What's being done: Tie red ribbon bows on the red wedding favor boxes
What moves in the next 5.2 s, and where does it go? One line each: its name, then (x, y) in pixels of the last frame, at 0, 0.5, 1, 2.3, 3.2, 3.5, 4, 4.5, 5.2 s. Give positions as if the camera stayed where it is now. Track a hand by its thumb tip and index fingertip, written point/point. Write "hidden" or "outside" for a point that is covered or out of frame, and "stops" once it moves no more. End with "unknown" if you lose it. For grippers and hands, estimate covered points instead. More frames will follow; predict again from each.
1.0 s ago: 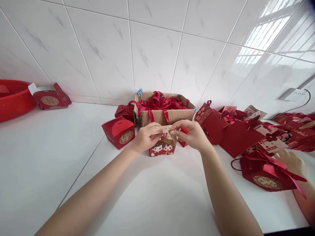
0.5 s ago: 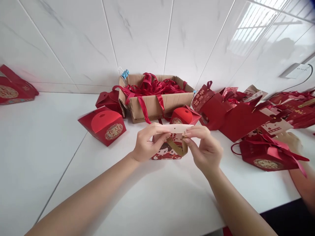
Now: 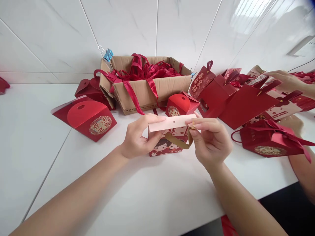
red and cream gift box with cartoon couple: (168, 138) (170, 138) (170, 139) (168, 141) (173, 142) (171, 143) (172, 145) (171, 146) (174, 147)
gold handle strap: (180, 142) (190, 141) (188, 145) (169, 146) (169, 155) (170, 156) (182, 145) (181, 146) (197, 138)
left hand: (164, 132)/(167, 121) (159, 125)/(170, 125) (158, 127)/(170, 126) (173, 128)/(168, 128) (173, 135)/(177, 132) (172, 136)/(177, 135) (172, 135)/(176, 136) (172, 135)/(177, 135) (176, 140)/(182, 138)
right hand: (192, 130)/(194, 131) (196, 118)/(189, 114) (191, 126)/(187, 123) (182, 129)/(182, 133) (181, 136)/(183, 134) (182, 135)/(183, 135) (188, 133)/(182, 136) (186, 134)/(179, 140) (188, 135)/(185, 130)

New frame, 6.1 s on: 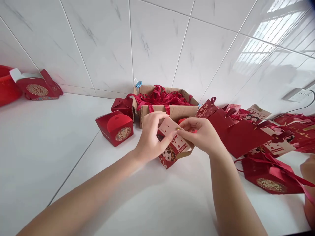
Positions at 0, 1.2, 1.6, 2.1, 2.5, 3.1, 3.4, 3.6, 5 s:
red and cream gift box with cartoon couple: (171, 144) (157, 143) (162, 129) (166, 125) (164, 130) (166, 139) (167, 141) (168, 142) (168, 137)
gold handle strap: (186, 152) (175, 130) (182, 122) (197, 136) (195, 148) (196, 156) (198, 160) (199, 162) (202, 160)
left hand: (175, 133)/(171, 121) (167, 128)/(157, 127) (161, 120)/(157, 121) (167, 140)/(172, 143) (162, 146)/(175, 153) (176, 153)/(185, 158) (176, 155)/(186, 162) (177, 156)/(186, 162) (176, 157)/(180, 162)
right hand: (178, 132)/(179, 133) (175, 140)/(174, 131) (193, 121)/(187, 116) (205, 143)/(203, 134) (198, 148)/(194, 142) (196, 147)/(186, 147) (198, 148)/(188, 149) (199, 150)/(188, 149) (186, 177)/(191, 157)

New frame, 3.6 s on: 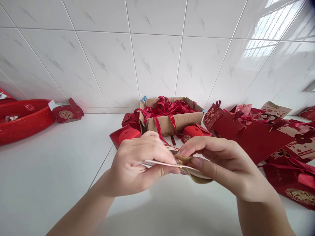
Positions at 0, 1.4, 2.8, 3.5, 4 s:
red and cream gift box with cartoon couple: (167, 155) (169, 149) (169, 149) (165, 145) (169, 167)
gold handle strap: (195, 172) (201, 170) (199, 161) (196, 161) (197, 158)
left hand: (178, 167)/(183, 173) (177, 168)/(180, 173) (172, 159)/(176, 167) (169, 157)/(176, 167) (178, 158)/(180, 150)
right hand: (196, 160)/(184, 161) (188, 187)/(190, 167) (186, 169)/(182, 161) (185, 167)/(172, 162) (187, 156)/(175, 156)

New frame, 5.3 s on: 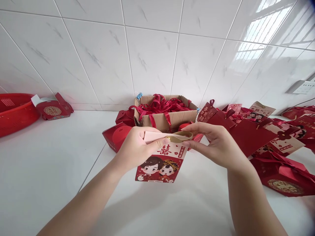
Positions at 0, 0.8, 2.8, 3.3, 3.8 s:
red and cream gift box with cartoon couple: hidden hidden (232, 147) (240, 149) (240, 149)
gold handle strap: (181, 136) (177, 132) (246, 132) (249, 131) (249, 131)
left hand: (171, 142)/(162, 148) (176, 146)/(167, 155) unknown
right hand: (184, 143)/(182, 133) (179, 136)/(173, 123) (222, 151)/(243, 148) (186, 161)/(197, 146) unknown

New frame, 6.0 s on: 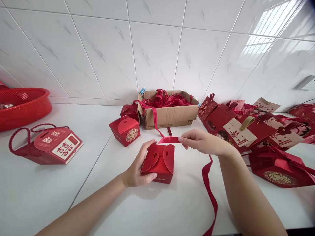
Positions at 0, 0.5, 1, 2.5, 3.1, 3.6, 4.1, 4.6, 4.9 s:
small red favor box with rounded flaps: (158, 163) (162, 164) (162, 164) (163, 169) (162, 168) (162, 171) (157, 170) stops
red satin ribbon: (207, 176) (208, 174) (207, 173) (213, 197) (213, 199) (213, 201) (209, 225) (211, 220) (209, 225)
left hand: (157, 174)/(157, 142) (161, 182)/(152, 144) (162, 182)/(153, 145) (152, 172)/(159, 155) (153, 172)/(158, 154) (153, 173)/(159, 155) (154, 176)/(159, 156) stops
right hand: (178, 143)/(189, 149) (192, 152)/(205, 149) (186, 155)/(200, 157) (171, 162)/(170, 167) (173, 160)/(170, 169) (166, 161)/(162, 165) (166, 164)/(165, 171) (162, 160)/(162, 164) (166, 165)/(165, 171)

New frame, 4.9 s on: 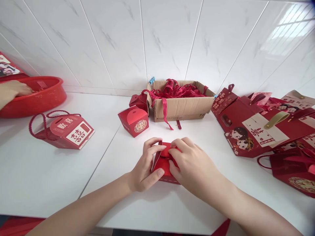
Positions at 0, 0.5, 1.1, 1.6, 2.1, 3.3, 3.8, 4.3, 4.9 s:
small red favor box with rounded flaps: (165, 164) (170, 163) (171, 163) (168, 165) (169, 166) (167, 167) (166, 168) (171, 159) (164, 144)
red satin ribbon: (223, 227) (207, 176) (195, 183) (192, 192) (193, 190) (193, 191) (196, 198) (193, 183) (183, 162)
left hand: (163, 171)/(167, 148) (164, 168)/(164, 147) (165, 168)/(161, 146) (166, 169)/(160, 145) (151, 150)/(157, 149) (131, 127)/(134, 129) (146, 144)/(145, 128) (168, 176)/(161, 137) (167, 157)/(153, 128)
right hand: (175, 158)/(174, 164) (211, 127)/(208, 128) (192, 133)/(188, 129) (161, 152)/(158, 156) (159, 152)/(158, 155) (157, 156)/(157, 149) (158, 156)/(156, 149) (207, 174)/(203, 167) (247, 178)/(249, 178)

